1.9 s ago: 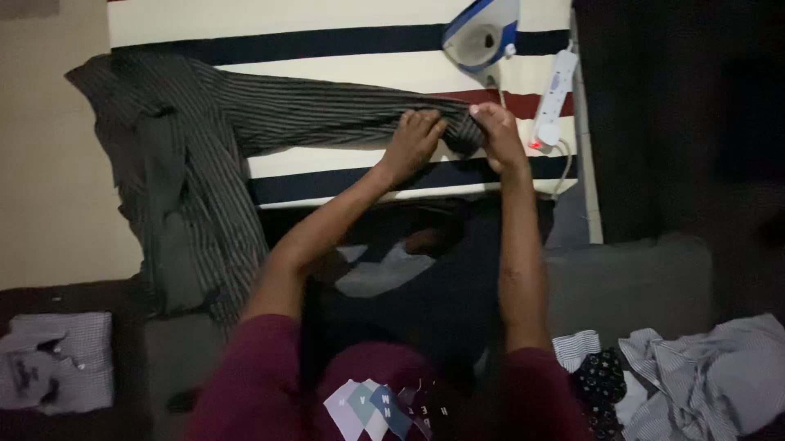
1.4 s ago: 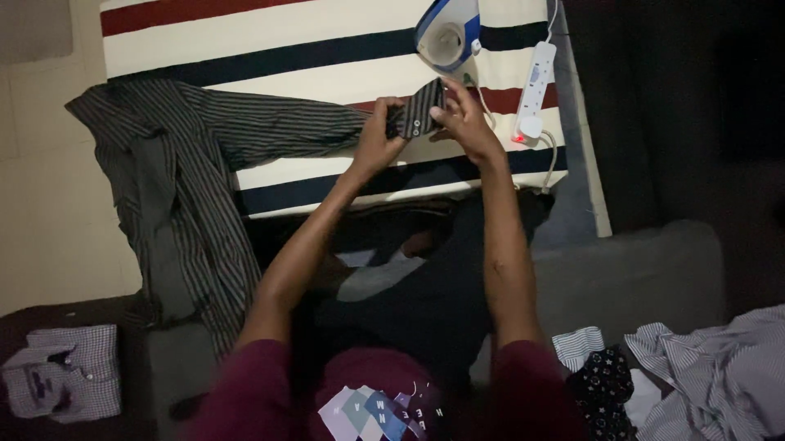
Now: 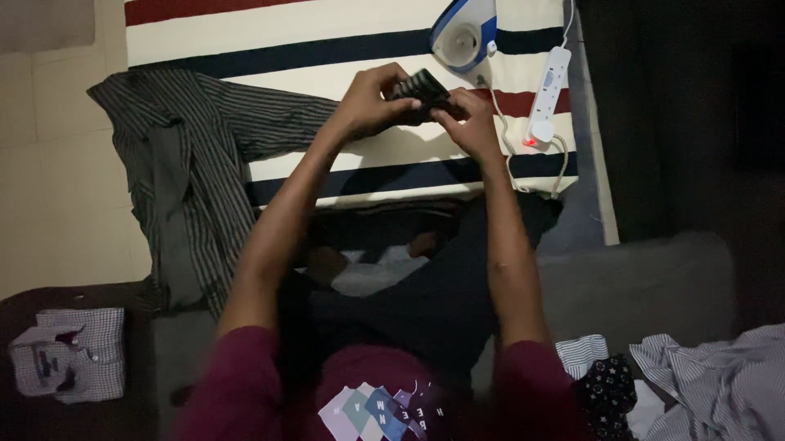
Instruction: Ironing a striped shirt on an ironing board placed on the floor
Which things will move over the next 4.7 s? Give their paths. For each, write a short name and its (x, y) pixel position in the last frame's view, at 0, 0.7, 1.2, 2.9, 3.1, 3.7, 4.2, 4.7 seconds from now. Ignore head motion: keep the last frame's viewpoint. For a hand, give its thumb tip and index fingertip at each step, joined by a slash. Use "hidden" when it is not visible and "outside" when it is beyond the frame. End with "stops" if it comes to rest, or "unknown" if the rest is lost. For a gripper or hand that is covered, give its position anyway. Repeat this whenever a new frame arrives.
dark striped long-sleeve shirt: (221, 141) (222, 141) (223, 140) (241, 139) (234, 133) (233, 135) (222, 132) (233, 138)
left hand: (417, 105)/(406, 91) (421, 112)/(421, 94) (441, 176)/(450, 156) unknown
right hand: (435, 114)/(443, 103) (442, 113)/(450, 100) (451, 139)/(466, 112) (459, 141)/(474, 139) (460, 139)/(473, 138) (463, 153)/(476, 147) (465, 145)/(483, 141) (472, 149)/(488, 142)

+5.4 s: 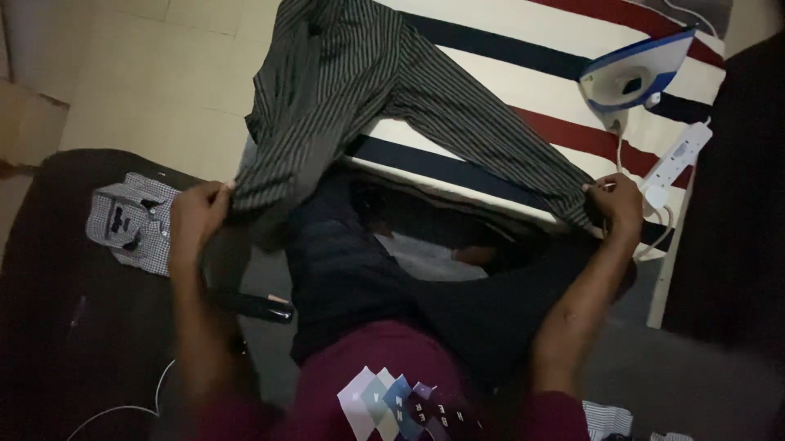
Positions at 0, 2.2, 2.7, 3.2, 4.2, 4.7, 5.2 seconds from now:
dark striped long-sleeve shirt: (374, 98) (347, 81) (352, 73) (357, 61) (354, 79) (348, 64) (356, 71)
right hand: (584, 188)/(602, 188) (573, 173)/(585, 177) (560, 165)/(573, 164) (556, 171)/(569, 175) (558, 193)/(571, 192) (555, 190)/(567, 188) (564, 194)/(575, 198)

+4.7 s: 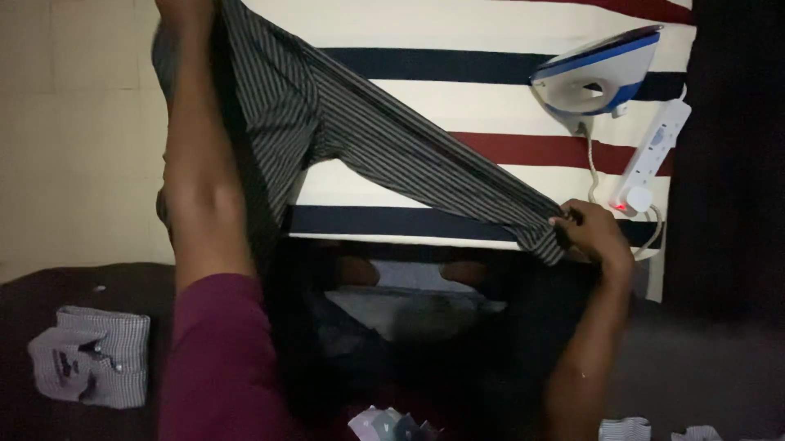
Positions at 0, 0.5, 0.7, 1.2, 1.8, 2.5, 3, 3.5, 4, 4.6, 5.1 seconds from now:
dark striped long-sleeve shirt: (294, 129) (305, 128) (301, 131) (306, 127) (304, 128) (308, 137) (305, 142) (306, 156) (308, 156) (304, 137) (302, 124)
right hand: (551, 221)/(563, 214) (562, 224)/(574, 222) (566, 224)/(576, 221) (559, 220)/(571, 220) (562, 224)/(568, 216) (559, 203)/(566, 197) (547, 210)/(569, 213) (546, 215)/(558, 214) (541, 214)/(548, 216) (546, 201)/(565, 200) (563, 207)/(573, 202)

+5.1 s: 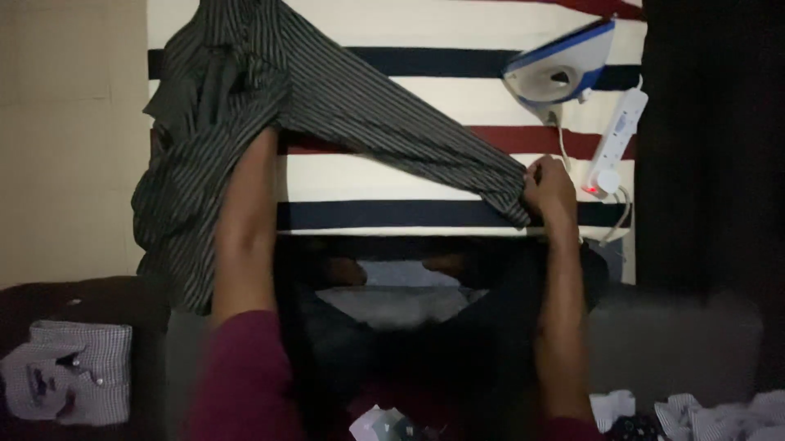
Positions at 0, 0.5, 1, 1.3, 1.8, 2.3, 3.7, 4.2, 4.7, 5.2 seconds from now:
dark striped long-sleeve shirt: (270, 104) (256, 119) (260, 119) (277, 133) (282, 151) (290, 145) (273, 141) (270, 138) (263, 138) (259, 128)
left hand: (299, 77)/(309, 76) (294, 127)/(297, 127) (303, 152)/(297, 152) (315, 187)/(311, 186) (206, 29)/(195, 4) (210, 23)/(220, 21) (203, 92)/(200, 102) (225, 41)/(214, 15) (274, 68)/(269, 43) (373, 167)/(370, 129)
right hand: (525, 177)/(533, 172) (523, 194)/(530, 186) (537, 193)/(544, 186) (541, 194)/(548, 188) (372, 118)/(374, 116) (245, 42)/(252, 30) (259, 22)/(268, 24) (251, 14)/(272, 23) (303, 65)/(310, 57) (464, 146)/(472, 138)

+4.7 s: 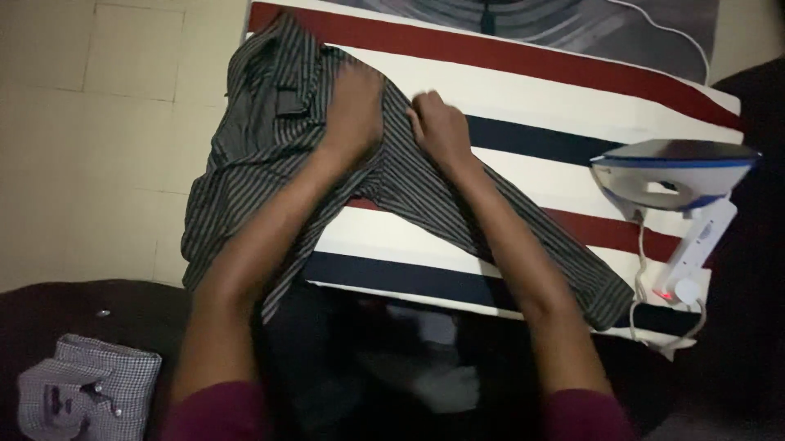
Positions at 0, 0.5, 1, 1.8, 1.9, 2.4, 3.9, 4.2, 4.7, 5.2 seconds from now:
dark striped long-sleeve shirt: (350, 172) (354, 166) (368, 174) (365, 175) (367, 180) (355, 169) (374, 194) (372, 192) (366, 186) (349, 173)
left hand: (374, 105)/(376, 81) (454, 222)/(461, 185) (520, 265)/(538, 251) (572, 303)/(577, 300) (578, 311)/(585, 304) (567, 301)/(584, 293) (582, 301)/(595, 287) (576, 287)/(580, 278) (579, 291)/(586, 280) (577, 304)/(598, 300)
right hand: (410, 111)/(419, 105) (552, 220)/(562, 213) (597, 252)/(603, 249) (607, 257)/(600, 244) (607, 257)/(599, 242) (593, 249)/(595, 244) (623, 262)/(624, 251) (614, 274)/(617, 255) (614, 269)/(614, 252) (612, 258)/(606, 249)

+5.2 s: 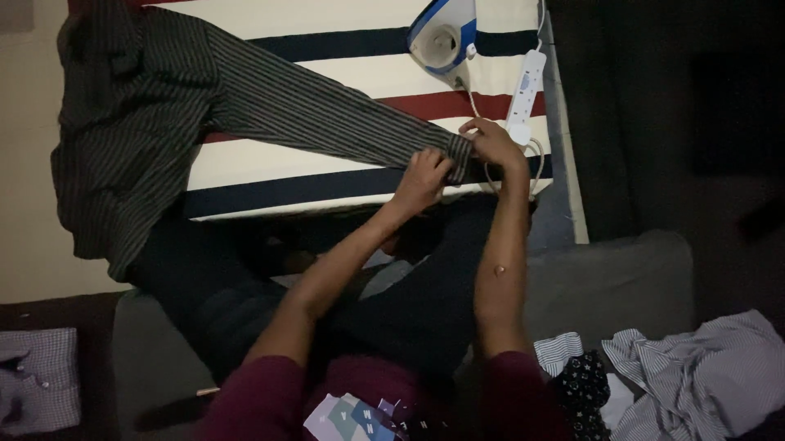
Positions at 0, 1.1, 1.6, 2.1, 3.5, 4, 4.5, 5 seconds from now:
left hand: (440, 177)/(449, 163) (362, 93)/(346, 92) (394, 109)/(374, 107) (380, 105)/(366, 99) (388, 84)/(373, 86) (386, 98)/(370, 99) (293, 59)/(274, 62) (280, 70)/(265, 73)
right hand: (467, 135)/(463, 132) (442, 145)/(453, 145) (445, 149)/(453, 145) (443, 150)/(451, 147) (394, 118)/(404, 116) (413, 117)/(427, 127) stops

